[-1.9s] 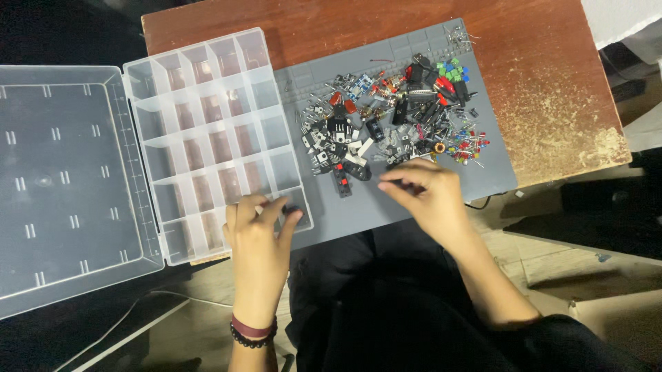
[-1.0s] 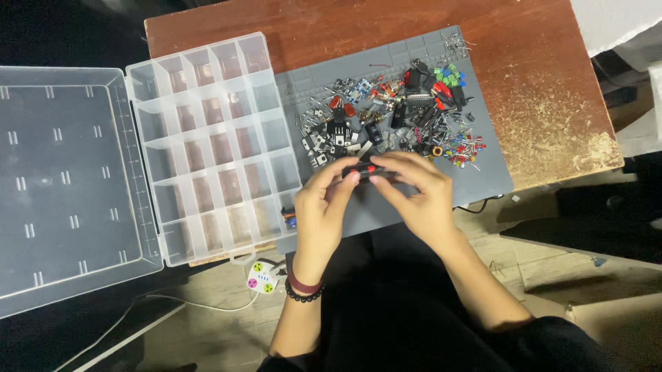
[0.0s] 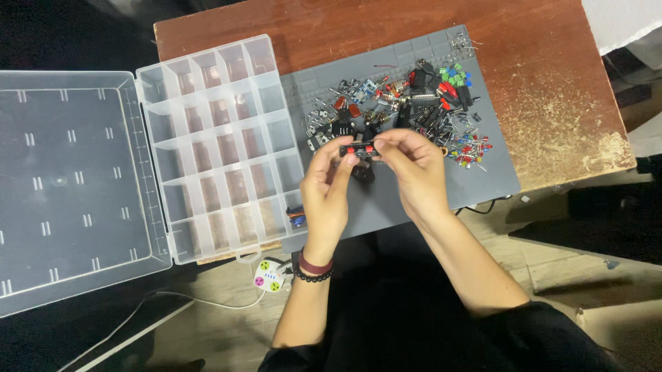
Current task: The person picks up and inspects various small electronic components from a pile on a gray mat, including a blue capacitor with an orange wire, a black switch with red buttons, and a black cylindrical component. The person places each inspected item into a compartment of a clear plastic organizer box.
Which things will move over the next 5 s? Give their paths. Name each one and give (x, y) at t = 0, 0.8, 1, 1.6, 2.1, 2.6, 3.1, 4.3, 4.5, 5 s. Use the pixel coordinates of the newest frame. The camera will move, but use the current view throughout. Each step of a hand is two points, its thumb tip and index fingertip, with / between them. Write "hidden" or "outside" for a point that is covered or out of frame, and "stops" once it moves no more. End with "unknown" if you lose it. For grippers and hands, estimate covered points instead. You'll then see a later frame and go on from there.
black switch with red buttons: (360, 149) (356, 121) (353, 117) (351, 111) (348, 106) (355, 119) (363, 120) (356, 125) (359, 126) (365, 122)
left hand: (350, 154)/(349, 138) (343, 129)/(343, 116) (342, 124)/(342, 111) (339, 113)/(341, 101) (333, 109)/(337, 99) (338, 117)/(342, 113) (362, 128)/(354, 106) (355, 126)/(344, 113) (359, 124)/(347, 111) (359, 129)/(354, 113)
right hand: (377, 143)/(376, 137) (373, 116)/(371, 105) (371, 110)/(369, 100) (372, 109)/(372, 99) (367, 111)/(370, 92) (364, 128)/(369, 106) (370, 127)/(378, 110) (370, 134)/(377, 114) (372, 136)/(378, 116) (379, 139)/(383, 136)

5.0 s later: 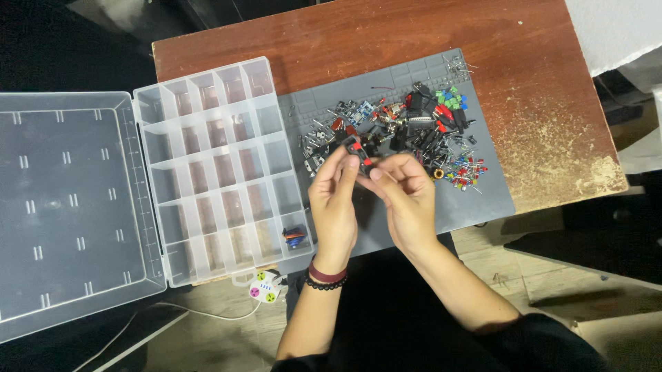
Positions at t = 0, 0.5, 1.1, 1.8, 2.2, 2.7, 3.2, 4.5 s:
black switch with red buttons: (360, 155) (357, 158) (361, 158) (359, 163) (363, 164) stops
left hand: (354, 161)/(350, 144) (350, 159)/(350, 144) (355, 160)/(354, 145) (350, 163)/(352, 150) (355, 166)/(355, 150) (356, 167)/(356, 150) (363, 170)/(361, 151) (367, 174)/(360, 160)
right hand: (374, 171)/(378, 168) (364, 174)/(361, 164) (380, 165)/(368, 159) (371, 166)/(362, 164) (366, 165)/(368, 148) (372, 162)/(369, 153) stops

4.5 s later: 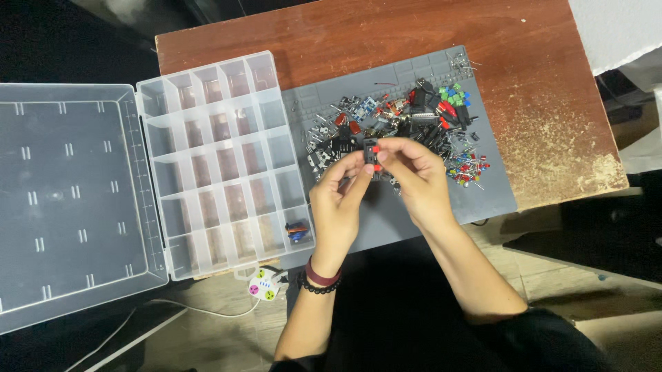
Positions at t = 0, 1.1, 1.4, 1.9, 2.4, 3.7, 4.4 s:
left hand: (372, 168)/(364, 154) (360, 162)/(356, 150) (359, 163)/(355, 152) (363, 164)/(359, 152) (365, 166)/(360, 154) (375, 169)/(371, 154) (351, 161)/(351, 137)
right hand: (378, 153)/(375, 142) (363, 176)/(365, 142) (365, 180)/(368, 145) (371, 174)/(372, 145) (373, 169)/(373, 146) (386, 152)/(384, 149) (382, 157)/(381, 136)

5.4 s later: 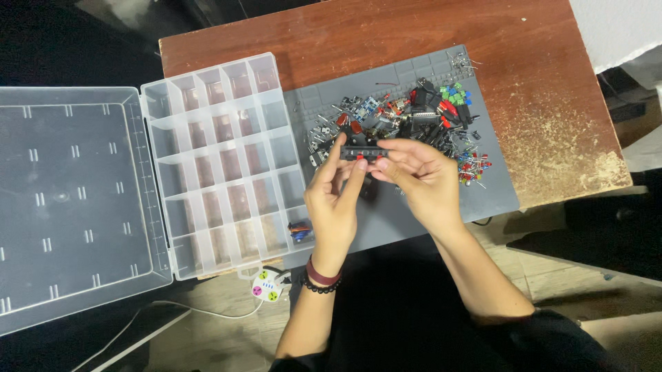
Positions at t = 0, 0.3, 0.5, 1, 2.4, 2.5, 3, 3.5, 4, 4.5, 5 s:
left hand: (359, 165)/(339, 137) (359, 164)/(340, 138) (361, 166)/(348, 143) (366, 164)/(345, 139) (349, 166)/(353, 154) (353, 163)/(355, 149) (366, 165)/(360, 152) (361, 163)/(356, 158) (355, 165)/(360, 149) (355, 166)/(360, 151) (370, 166)/(365, 151)

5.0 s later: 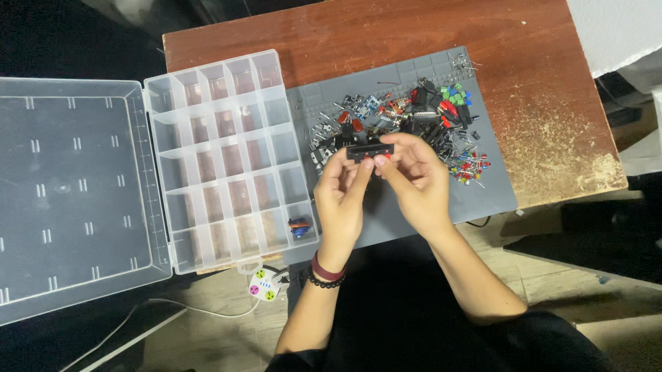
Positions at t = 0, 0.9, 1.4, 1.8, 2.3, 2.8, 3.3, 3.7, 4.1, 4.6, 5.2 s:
black switch with red buttons: (369, 152) (363, 152) (369, 153) (368, 151) (366, 152) (366, 155) (363, 162) (359, 162) (360, 164) (369, 160) (376, 164)
left hand: (371, 161)/(367, 146) (374, 161)/(355, 135) (372, 160)/(371, 135) (366, 165)/(367, 139) (364, 159)/(370, 141) (362, 160)/(368, 144) (349, 162)/(356, 153) (356, 154)/(361, 141) (353, 154)/(358, 142) (361, 165)/(357, 144) (373, 171)/(366, 157)
right hand: (378, 159)/(383, 138) (381, 159)/(379, 141) (372, 171)/(376, 150) (374, 169)/(377, 153) (369, 169)/(373, 154) (366, 171)/(371, 156) (364, 177)/(367, 162) (364, 177)/(366, 162) (365, 177)/(366, 162) (395, 158)/(384, 148) (388, 167)/(384, 155)

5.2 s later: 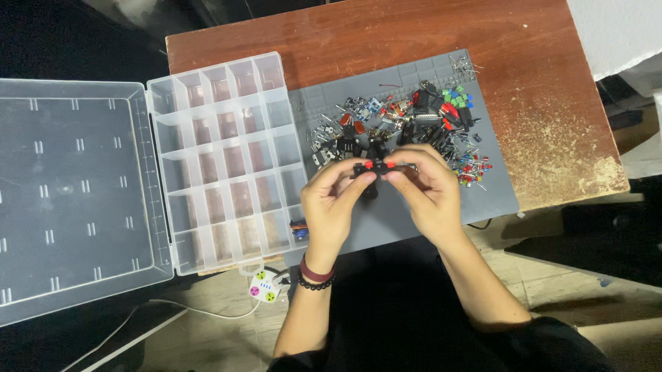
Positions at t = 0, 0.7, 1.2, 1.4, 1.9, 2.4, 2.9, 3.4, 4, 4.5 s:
black switch with red buttons: (379, 167) (376, 166) (380, 167) (380, 170) (380, 171) (375, 176) (376, 169) (374, 170) (377, 174) (367, 178)
left hand: (375, 174)/(368, 160) (366, 169)/(366, 154) (374, 172)/(372, 153) (382, 177)/(376, 157) (381, 176)/(375, 161) (376, 175)/(376, 172) (377, 176)/(371, 147) (386, 182)/(370, 157) (370, 181)/(366, 164) (373, 179)/(362, 152)
right hand: (391, 170)/(387, 158) (388, 168)/(379, 150) (380, 176)/(379, 153) (380, 177)/(381, 160) (379, 178)/(381, 160) (378, 182)/(380, 163) (389, 168)/(373, 178) (397, 170)/(388, 149) (389, 186)/(394, 175) (371, 195)/(383, 190)

